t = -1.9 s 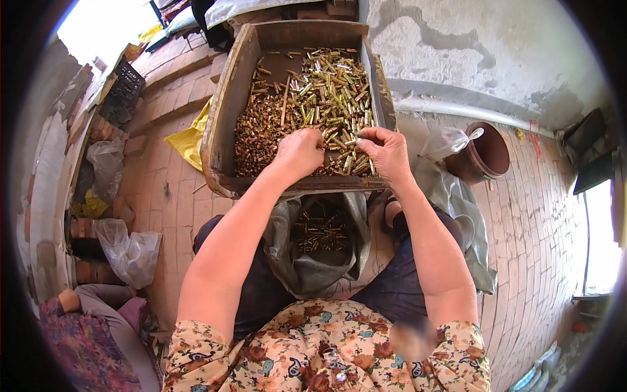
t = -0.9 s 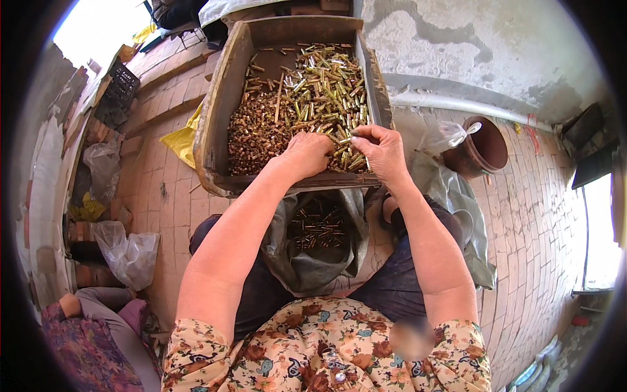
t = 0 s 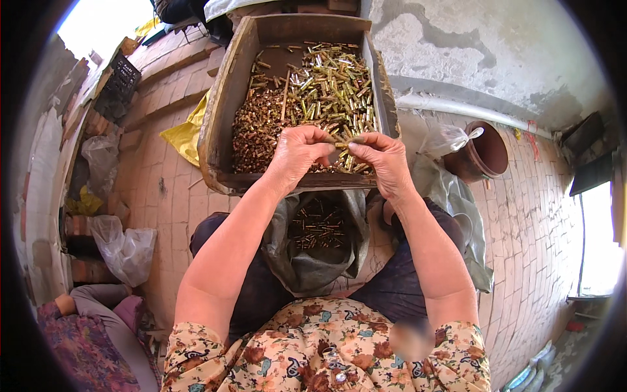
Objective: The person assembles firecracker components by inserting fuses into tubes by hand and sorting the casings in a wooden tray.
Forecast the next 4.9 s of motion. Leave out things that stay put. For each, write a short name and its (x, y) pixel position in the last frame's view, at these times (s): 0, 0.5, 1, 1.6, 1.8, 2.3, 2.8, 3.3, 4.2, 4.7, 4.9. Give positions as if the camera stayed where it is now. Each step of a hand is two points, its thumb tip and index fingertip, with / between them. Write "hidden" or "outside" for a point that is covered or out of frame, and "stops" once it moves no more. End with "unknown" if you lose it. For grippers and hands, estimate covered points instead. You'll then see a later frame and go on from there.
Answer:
brass-colored metal tube: (343, 145) (335, 154) (342, 150) (339, 149) (338, 147) (340, 152) (339, 154) (337, 155) (337, 162) (343, 190) (345, 199)
small copper-colored insert: (332, 146) (327, 145) (327, 147) (331, 149) (330, 146) (331, 151) (332, 155) (330, 156) (331, 162) hidden hidden
left hand: (333, 147)/(333, 146) (325, 151)/(330, 149) (324, 151)/(328, 149) (327, 149)/(330, 151) (327, 148)/(329, 150) (328, 153)/(329, 152) (329, 159)/(332, 156) (326, 157)/(327, 154) (327, 161)/(330, 157) (336, 193)/(339, 189) (338, 205)/(341, 199)
right hand: (354, 146)/(355, 140) (342, 165)/(338, 147) (351, 147)/(351, 139) (350, 147)/(354, 143) (353, 146)/(355, 143) (354, 150)/(356, 149) (352, 152)/(356, 149) (351, 153)/(354, 151) (352, 155)/(355, 155) (352, 182)/(353, 179) (352, 190)/(353, 185)

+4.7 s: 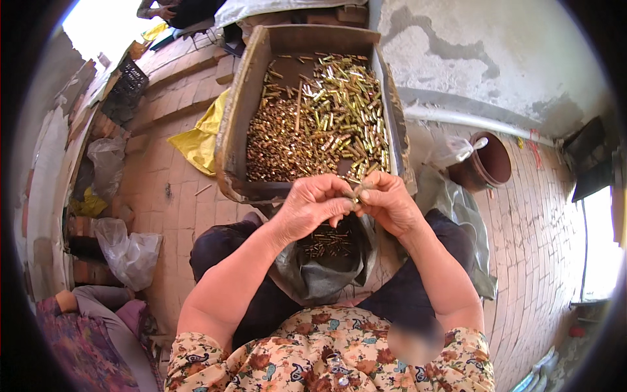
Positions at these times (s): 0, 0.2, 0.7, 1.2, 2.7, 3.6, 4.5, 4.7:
left hand: (350, 203)/(352, 199) (352, 214)/(355, 208) (305, 150)/(308, 147) (303, 141)/(304, 133) (332, 162)/(337, 158) (327, 162)/(330, 161) (331, 162)/(333, 157) (331, 163)/(333, 157)
right hand: (365, 192)/(365, 189) (366, 200)/(366, 195) (358, 169)/(355, 163) (344, 149)/(333, 145) (340, 173)/(337, 157) (343, 179)/(338, 163) (345, 172)/(341, 166) (348, 169)/(344, 162)

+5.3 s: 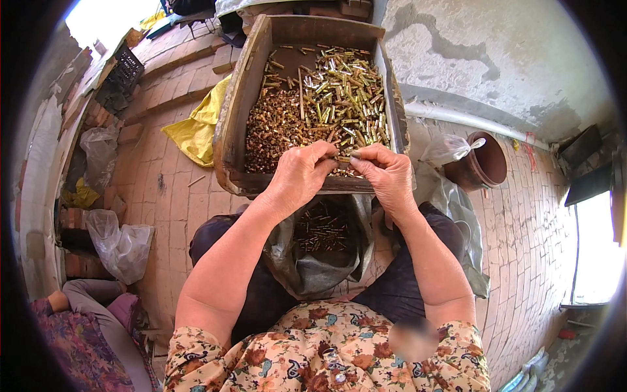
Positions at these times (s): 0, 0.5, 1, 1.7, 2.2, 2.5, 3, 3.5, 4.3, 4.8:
brass-colored metal tube: (344, 159) (342, 158) (344, 157) (350, 183) (352, 212) (353, 229) hidden hidden hidden hidden
left hand: (330, 164)/(333, 154) (330, 158)/(332, 155) (332, 156)/(333, 155) (340, 184)/(344, 179) (346, 220)/(348, 215) (343, 238)/(345, 234) (344, 149)/(345, 147) (345, 156)/(348, 150) (340, 150)/(343, 148) (340, 147)/(342, 144)
right hand: (355, 162)/(354, 158) (352, 162)/(354, 157) (357, 158)/(358, 152) (362, 176)/(363, 171) (360, 204)/(359, 196) (360, 224)/(355, 216) (369, 152)/(366, 147) (369, 154)/(366, 154) (358, 162)/(357, 158) (363, 153)/(361, 151)

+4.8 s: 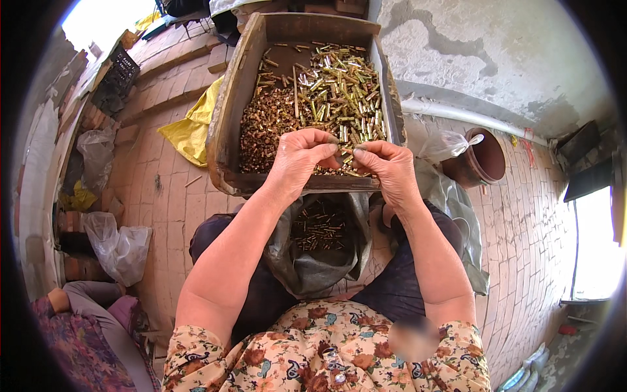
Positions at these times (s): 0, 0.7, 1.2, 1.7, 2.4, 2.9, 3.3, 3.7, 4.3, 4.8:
brass-colored metal tube: (348, 151) (345, 152) (346, 152) (344, 156) (341, 157) (342, 156) (338, 158) (339, 158) (340, 162) (339, 165)
small copper-colored insert: (338, 146) (338, 150) (337, 152) (338, 155) hidden hidden (331, 157) (332, 157) hidden hidden
left hand: (335, 145)/(337, 143) (334, 147)/(336, 149) (331, 152)/(334, 153) (335, 158)/(334, 159) (333, 159)/(330, 160) (334, 161)/(332, 161) (329, 158)/(331, 159) (329, 157)/(330, 157) (332, 159)/(338, 161) (332, 166)/(336, 168)
right hand: (359, 151)/(357, 149) (357, 150)/(356, 149) (360, 147)/(357, 150) (355, 152)/(352, 156) (346, 160)/(346, 159) (350, 158)/(349, 156) (350, 159)/(348, 158) (349, 162)/(348, 158) (347, 165)/(345, 159) (343, 170)/(342, 166)

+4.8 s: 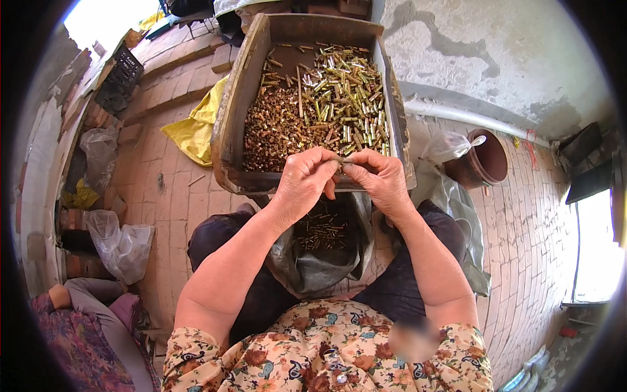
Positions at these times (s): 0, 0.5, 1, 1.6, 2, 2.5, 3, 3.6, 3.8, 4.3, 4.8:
brass-colored metal tube: (342, 164) (342, 180) hidden hidden hidden hidden hidden hidden hidden hidden hidden
thin wooden stick: (300, 93) (300, 93) (296, 90) (265, 76) stops
left hand: (336, 164)/(340, 167) (335, 181)/(337, 183) (348, 212)/(334, 207) (346, 219)/(338, 214) (333, 201)/(327, 198) (299, 143)/(300, 135) (308, 132)/(309, 128) (316, 143)/(322, 138) (317, 144)/(323, 139) (332, 145)/(336, 143) (329, 143)/(334, 141)
right hand: (347, 169)/(346, 165) (346, 182)/(344, 180) (308, 119)/(310, 102) (270, 85)/(270, 83) (321, 104)/(305, 96) (339, 134)/(331, 125) (346, 147)/(342, 140) (348, 149)/(348, 141) (351, 150)/(351, 141) (348, 154)/(347, 149) (346, 155)/(345, 148)

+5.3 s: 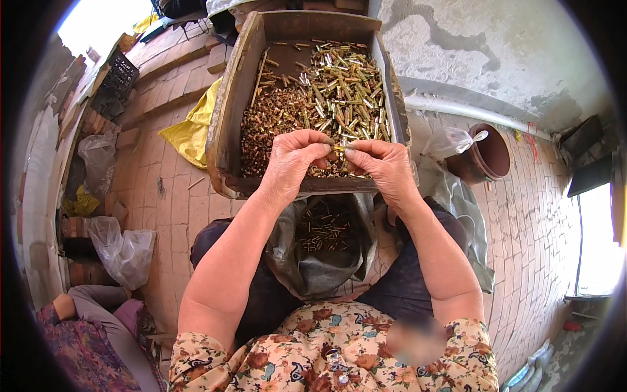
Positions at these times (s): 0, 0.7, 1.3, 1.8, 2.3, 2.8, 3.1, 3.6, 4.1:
brass-colored metal tube: (340, 149) (341, 153) (343, 162) (342, 171) (341, 173) (338, 172) (338, 172) (345, 175) (341, 206)
small copper-colored insert: (332, 147) (334, 151) (337, 162) (337, 170) (335, 173) (331, 173) (332, 173) hidden hidden
left hand: (328, 146)/(332, 144) (329, 149)/(332, 148) (333, 159)/(337, 155) (333, 169)/(334, 167) (333, 175)/(335, 174) (327, 175)/(332, 173) (327, 176)/(333, 173) (328, 183)/(337, 178) (332, 210)/(334, 207)
right hand: (350, 153)/(347, 149) (350, 156)/(347, 152) (355, 160)/(349, 158) (353, 169)/(348, 169) (352, 172)/(345, 171) (348, 171)/(347, 172) (348, 171)/(347, 172) (354, 174)/(351, 174) (348, 212)/(341, 206)

